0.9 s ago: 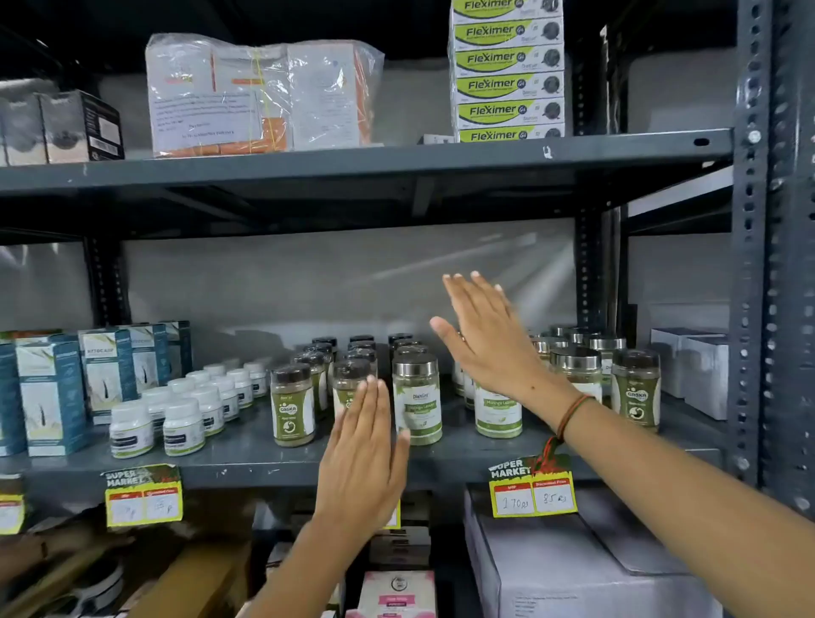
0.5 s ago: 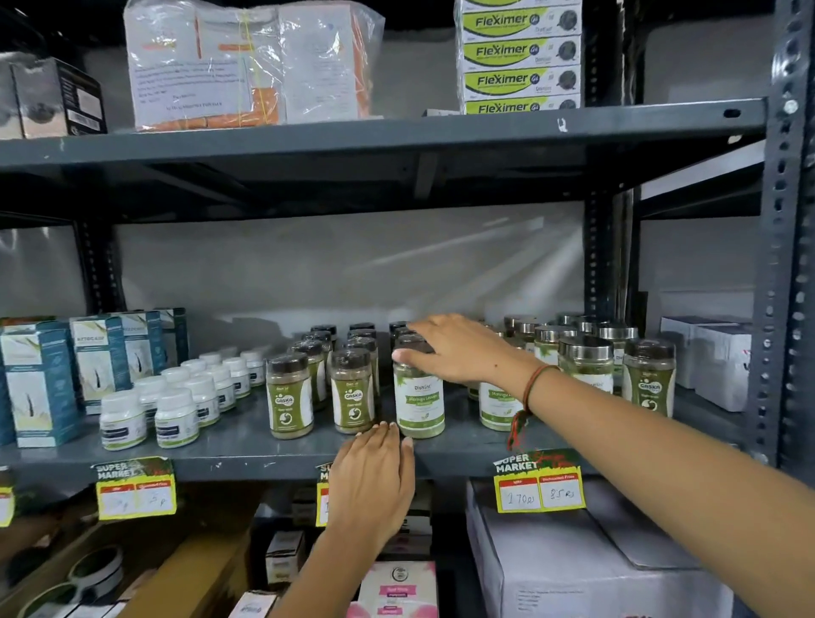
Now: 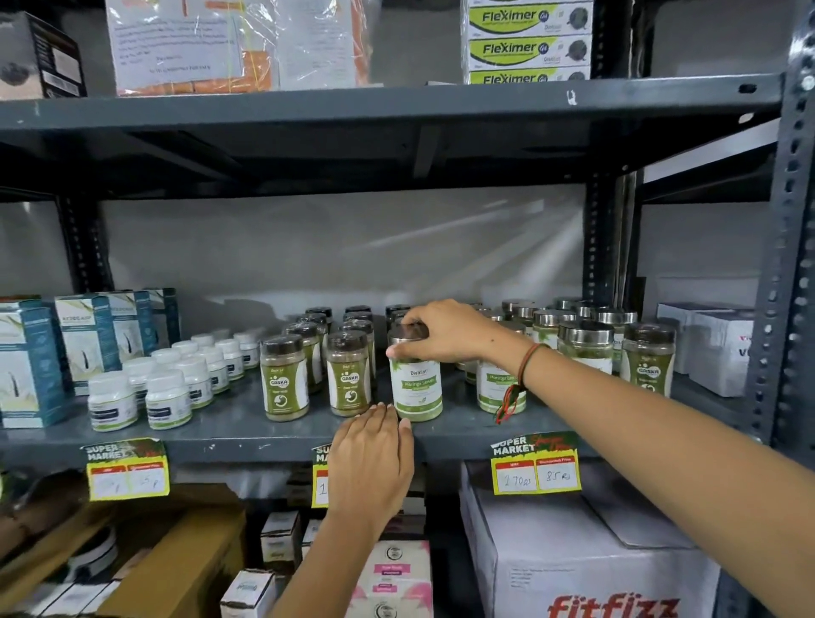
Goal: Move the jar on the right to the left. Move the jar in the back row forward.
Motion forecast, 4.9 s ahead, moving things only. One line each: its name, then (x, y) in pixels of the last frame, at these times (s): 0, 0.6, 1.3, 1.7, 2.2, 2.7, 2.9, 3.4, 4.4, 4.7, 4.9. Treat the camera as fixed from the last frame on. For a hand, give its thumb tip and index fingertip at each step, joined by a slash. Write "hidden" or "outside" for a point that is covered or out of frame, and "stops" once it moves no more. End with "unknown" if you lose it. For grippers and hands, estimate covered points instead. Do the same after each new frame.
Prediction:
silver-lidded jar with white and green label: (415, 378) (516, 361) (717, 378) (709, 379) stops
dark-lidded jar with olive green label: (647, 362) (647, 362) (647, 362) (647, 362) (647, 362) (642, 365) (640, 360) (591, 252) (417, 371) stops
right hand: (386, 349)/(414, 339) (495, 311)/(507, 296) (656, 335)/(707, 333) (657, 340)/(711, 340) (647, 285)/(690, 274) (627, 360)/(618, 322) (624, 357)/(616, 321) (578, 261)/(577, 216) (402, 360)/(396, 328) (400, 360)/(397, 321) (406, 325)/(415, 286)

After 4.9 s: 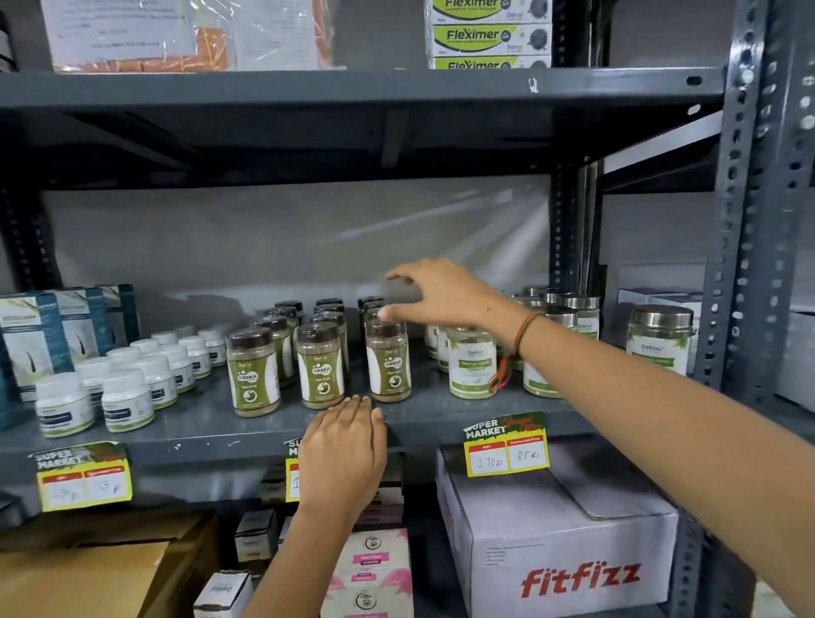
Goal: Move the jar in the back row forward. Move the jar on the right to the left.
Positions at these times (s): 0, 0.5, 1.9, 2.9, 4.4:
silver-lidded jar with white and green label: (658, 342) (658, 342) (632, 350) (619, 350) (619, 350)
right hand: (377, 314)/(386, 275) (542, 304)/(552, 282) (606, 330)/(616, 303) (549, 326)/(554, 296) (369, 342)/(368, 307)

